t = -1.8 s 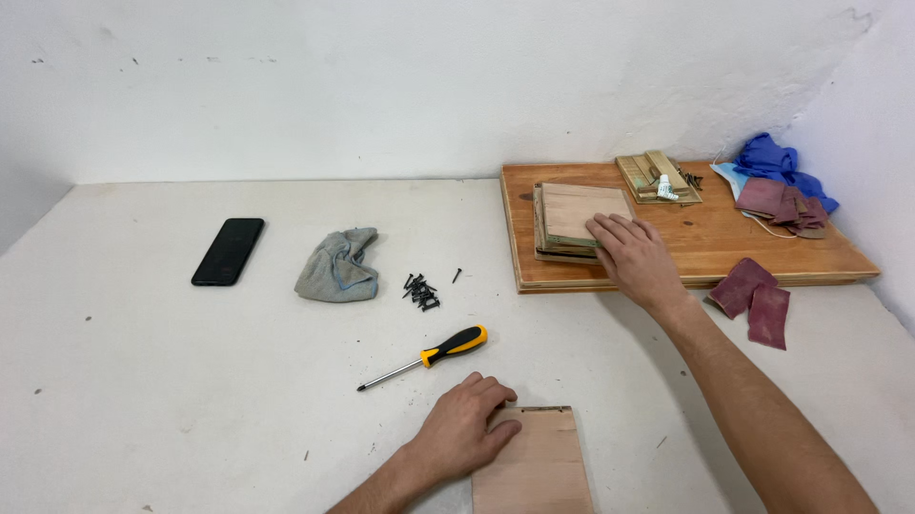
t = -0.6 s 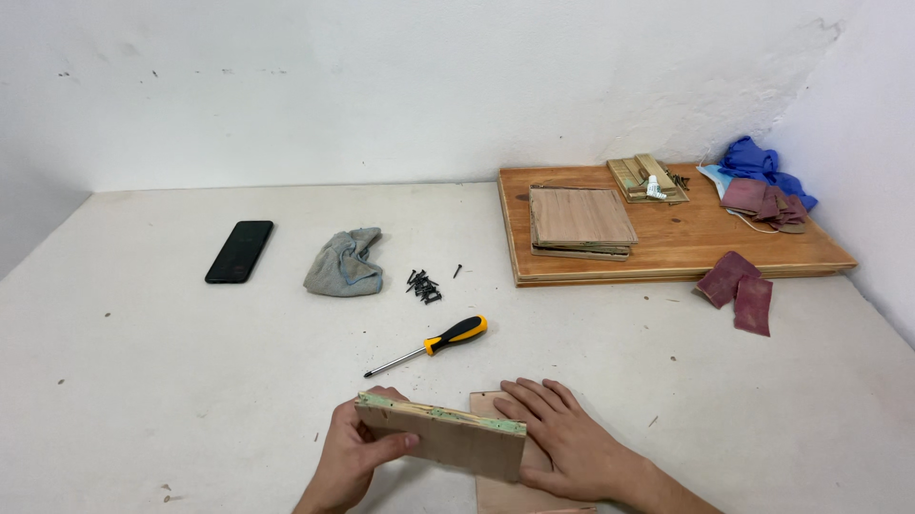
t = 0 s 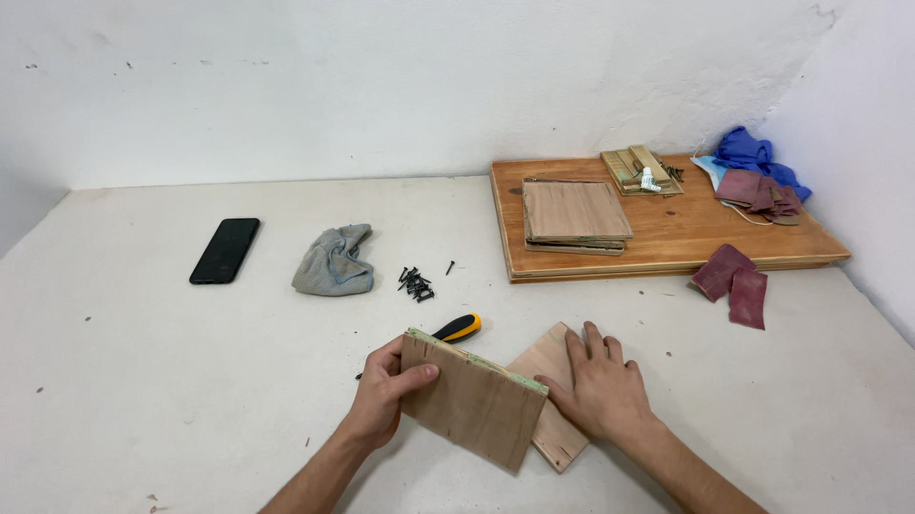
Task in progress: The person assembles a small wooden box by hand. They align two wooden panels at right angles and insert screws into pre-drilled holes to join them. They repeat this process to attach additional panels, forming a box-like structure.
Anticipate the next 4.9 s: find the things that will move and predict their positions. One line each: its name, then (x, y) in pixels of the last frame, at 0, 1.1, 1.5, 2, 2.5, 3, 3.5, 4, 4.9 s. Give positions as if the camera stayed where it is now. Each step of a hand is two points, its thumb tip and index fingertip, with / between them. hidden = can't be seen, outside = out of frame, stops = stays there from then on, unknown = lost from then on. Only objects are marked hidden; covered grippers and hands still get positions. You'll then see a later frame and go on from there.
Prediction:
plywood panel with green-marked edges: (472, 401) (467, 387) (440, 383) (456, 389) (469, 391) (472, 387) (486, 443) (491, 438) (506, 441)
light plywood panel: (558, 395) (547, 422) (547, 422) (533, 412) (536, 415) (543, 399) (554, 414) (550, 362) (515, 343)
left hand: (438, 375)/(432, 362) (413, 338)/(409, 351) (411, 336)/(431, 301) (445, 335)/(446, 319) (465, 331)/(467, 315) (466, 328)/(470, 317) (507, 428)/(507, 390) (532, 507)/(528, 503) unknown
right hand: (538, 377)/(570, 330) (548, 356)/(519, 349) (493, 355)/(472, 340) (509, 381)/(497, 355) (498, 390)/(496, 369) (502, 459)/(472, 347) (504, 387)/(480, 356) (503, 373)/(484, 374) (492, 418)/(472, 391)

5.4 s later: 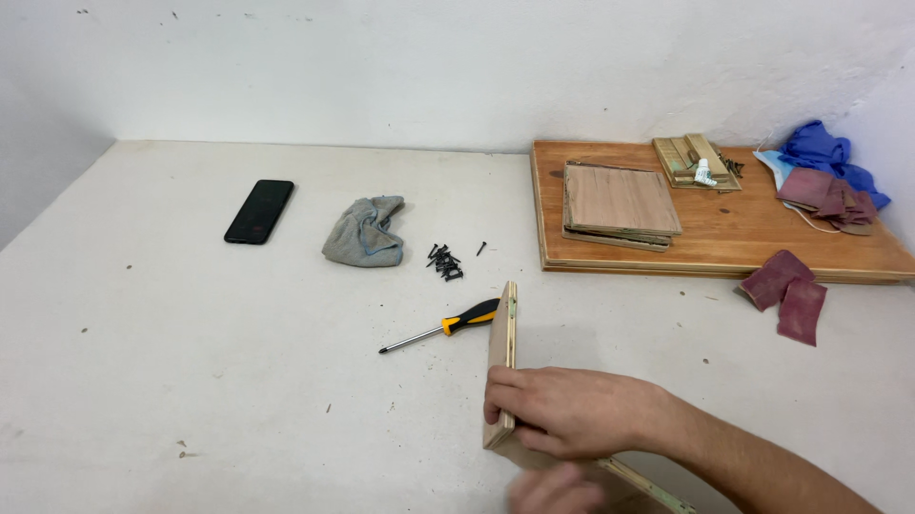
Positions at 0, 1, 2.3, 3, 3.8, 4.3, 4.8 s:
plywood panel with green-marked edges: (608, 483) (568, 363) (600, 359) (603, 357) (605, 363) stops
light plywood panel: (502, 354) (477, 406) (489, 374) (490, 371) stops
black screw: hidden hidden hidden (430, 252) (429, 274) (521, 441) (530, 439)
right hand: (525, 432)/(499, 429) (555, 413)/(518, 416) (511, 419)/(544, 401) (511, 417)/(544, 402) (514, 419)/(546, 402) stops

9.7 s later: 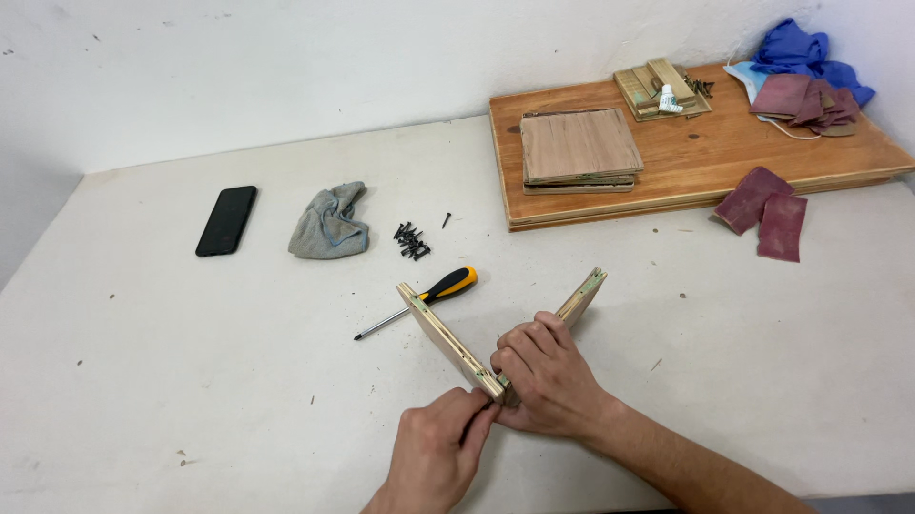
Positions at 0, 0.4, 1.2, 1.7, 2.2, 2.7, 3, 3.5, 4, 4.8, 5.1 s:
black screw: hidden hidden hidden hidden hidden hidden hidden (399, 248) (398, 256) (496, 416) (502, 415)
left hand: (492, 408)/(491, 416) (492, 408)/(490, 433) (491, 400)/(483, 397) (484, 363)/(488, 362) (487, 400)/(487, 402) (499, 403)/(494, 398) (496, 403)/(492, 404) (397, 256)/(397, 252) (387, 261)/(385, 266) (489, 425)/(490, 433) (495, 430)/(499, 437)

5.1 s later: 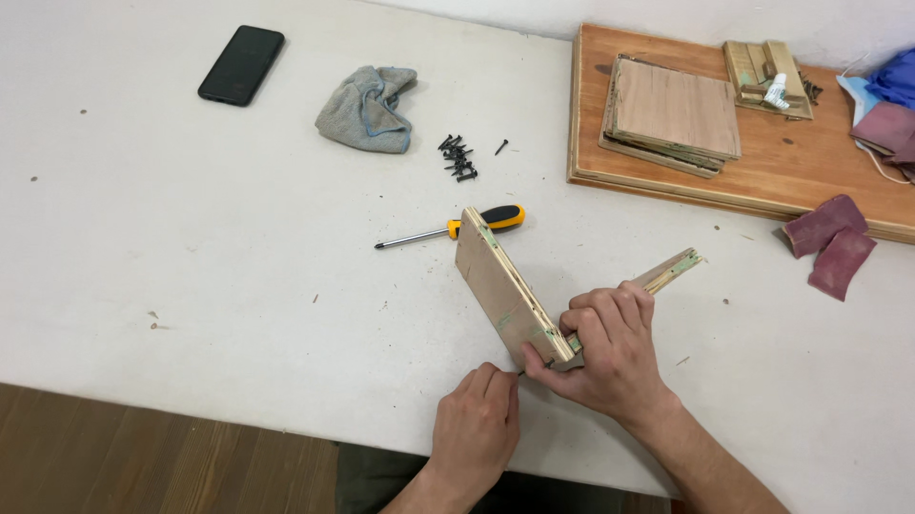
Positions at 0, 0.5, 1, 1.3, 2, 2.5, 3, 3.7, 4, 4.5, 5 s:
plywood panel with green-marked edges: (638, 293) (643, 293) (647, 294) stops
left hand: (510, 385)/(512, 393) (503, 384)/(510, 394) (516, 375)/(509, 384) (516, 386)/(516, 389) (486, 398)/(502, 403) (506, 387)/(508, 397) (510, 370)/(504, 394) (504, 382)/(508, 399) (515, 380)/(508, 399) (508, 372)/(506, 389) (518, 373)/(513, 391)

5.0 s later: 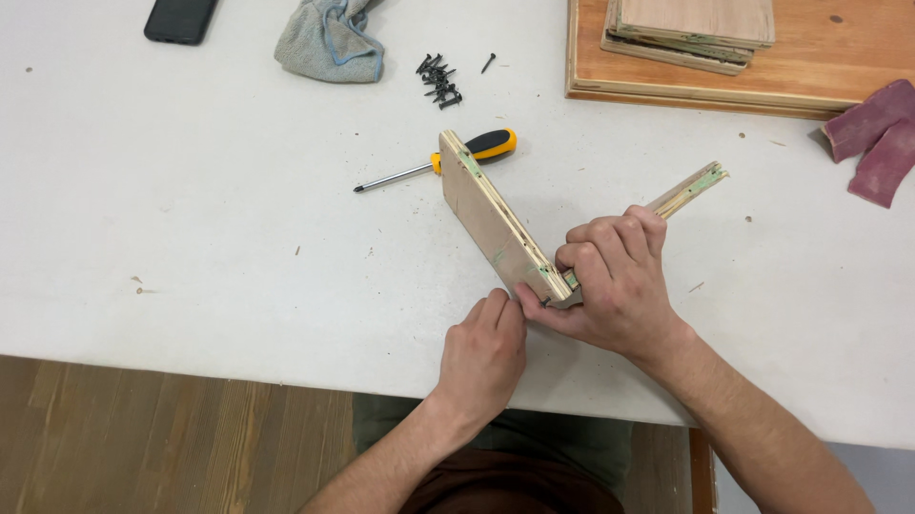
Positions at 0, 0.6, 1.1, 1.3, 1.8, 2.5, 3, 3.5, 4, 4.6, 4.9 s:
left hand: (514, 312)/(509, 331) (493, 324)/(501, 330) (511, 314)/(504, 330) (514, 314)/(502, 326) (498, 321)/(506, 328) (495, 323)/(505, 325) (505, 316)/(507, 319) (510, 312)/(507, 322) (511, 324)/(510, 320) stops

